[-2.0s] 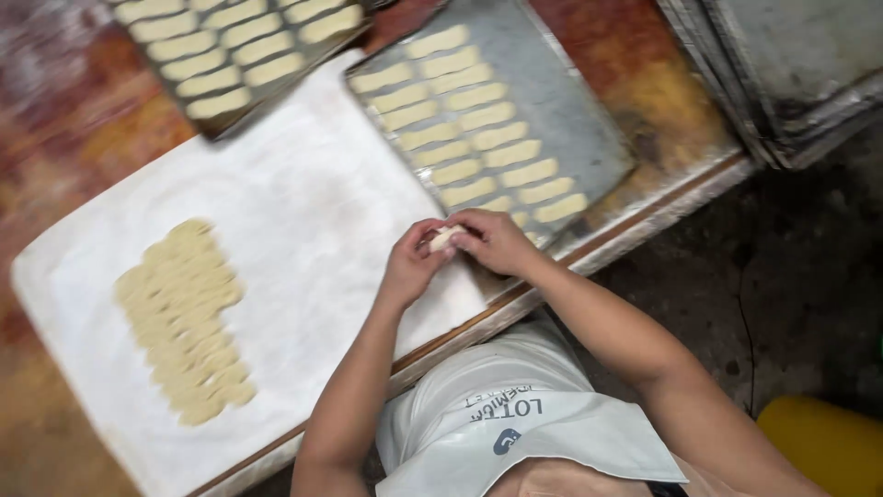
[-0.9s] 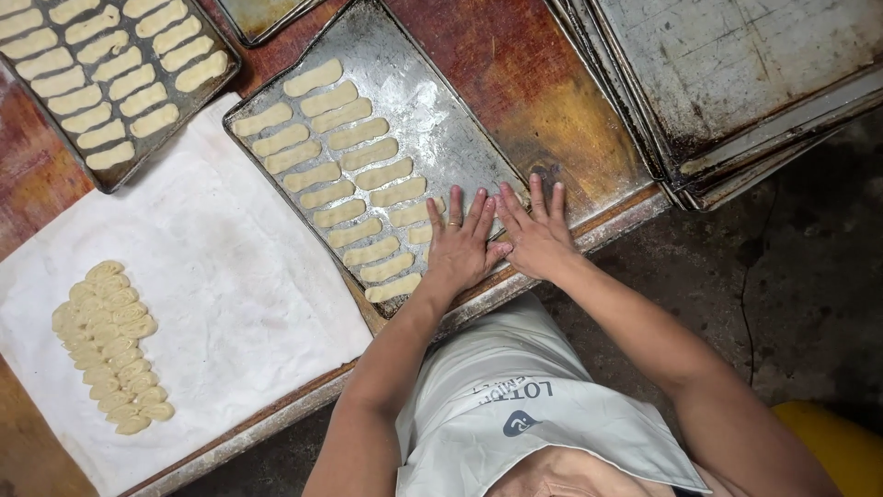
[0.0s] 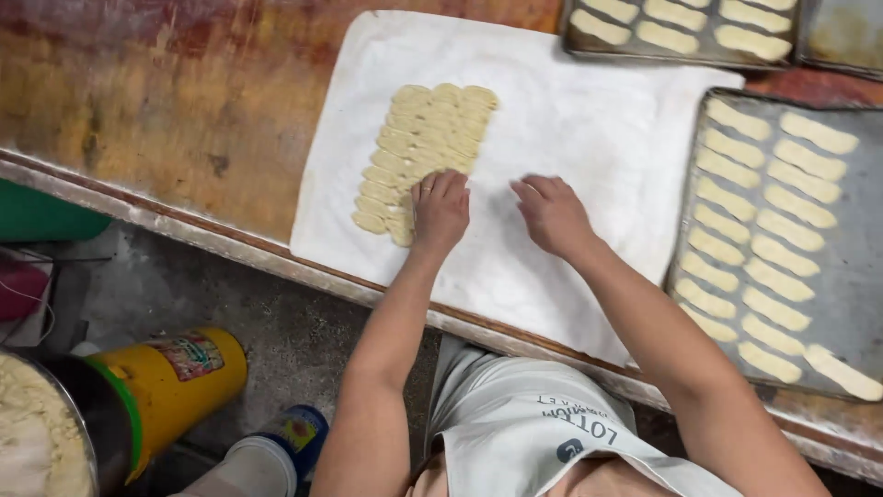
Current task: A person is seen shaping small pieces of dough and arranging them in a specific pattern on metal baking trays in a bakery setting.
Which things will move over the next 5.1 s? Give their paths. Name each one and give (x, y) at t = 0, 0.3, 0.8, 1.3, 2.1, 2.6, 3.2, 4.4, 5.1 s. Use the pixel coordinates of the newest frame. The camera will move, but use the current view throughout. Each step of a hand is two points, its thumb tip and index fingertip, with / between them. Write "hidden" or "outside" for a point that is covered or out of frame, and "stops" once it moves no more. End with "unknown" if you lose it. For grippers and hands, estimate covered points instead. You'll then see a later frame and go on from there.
small oblong dough piece: hidden (462, 165) (642, 248) (851, 343) (841, 342) stops
small oblong dough piece: hidden hidden hidden hidden hidden hidden (522, 189) hidden (842, 315)
left hand: (467, 189)/(467, 177) (459, 177)/(460, 178) (627, 256)/(637, 239) (826, 340)/(837, 331) (871, 395)/(852, 339) (479, 179)/(476, 167) (518, 191)/(524, 182) outside/(881, 317) (626, 222)/(622, 192)
right hand: (522, 204)/(516, 187) (477, 165)/(468, 164) (648, 254)/(649, 239) (856, 347)/(858, 336) (826, 380)/(855, 344) (532, 197)/(525, 178) (515, 203)/(515, 169) (831, 362)/(852, 320) (726, 254)/(764, 218)

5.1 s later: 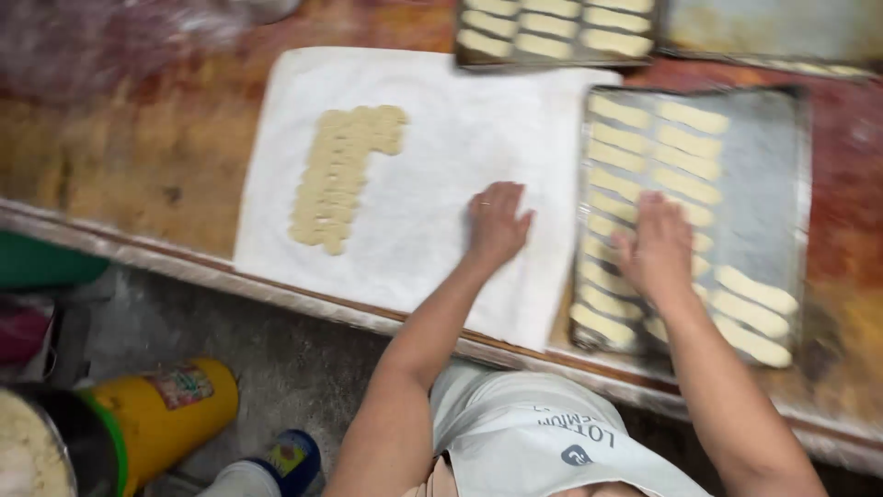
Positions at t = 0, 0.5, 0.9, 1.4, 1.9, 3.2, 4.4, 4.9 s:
small oblong dough piece: hidden (395, 149) (428, 174) (743, 263) (745, 261) (752, 255) stops
small oblong dough piece: hidden hidden hidden hidden hidden (372, 110) (778, 235) (796, 231)
left hand: (531, 214)/(522, 187) (387, 161)/(394, 159) (428, 183)/(430, 176) (729, 265)/(739, 253) (742, 262)/(740, 256) (394, 136)/(396, 130) (736, 238)/(746, 224) (744, 235)/(743, 229)
right hand: (618, 235)/(646, 198) (397, 144)/(393, 140) (408, 181)/(410, 143) (754, 267)/(760, 256) (752, 273)/(750, 269) (409, 119)/(403, 114) (748, 240)/(759, 229) (754, 249)/(755, 245)

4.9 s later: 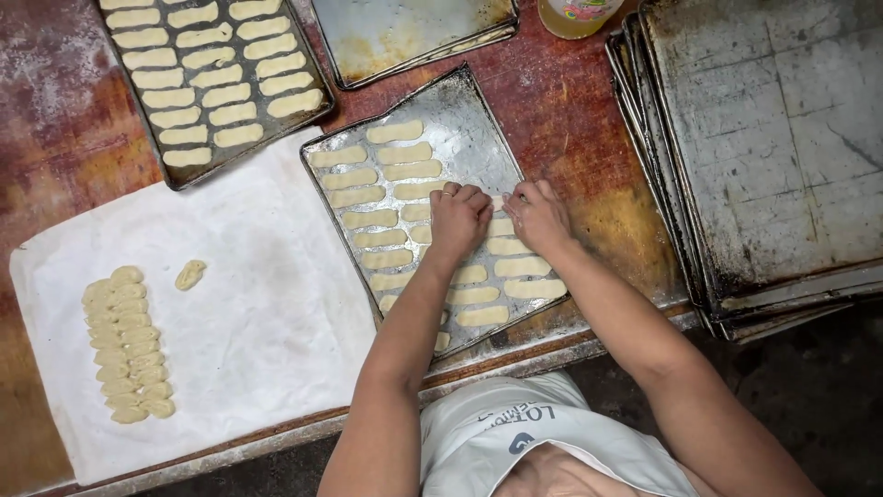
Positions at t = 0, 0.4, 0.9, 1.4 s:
small oblong dough piece: (498, 204) (495, 216) (445, 234) (396, 251)
left hand: (491, 209)/(488, 204) (513, 243)/(493, 206) (312, 276)/(295, 259) (187, 287)/(186, 284)
right hand: (510, 213)/(511, 207) (499, 246)/(504, 203) (409, 229)/(418, 190) (205, 274)/(205, 274)

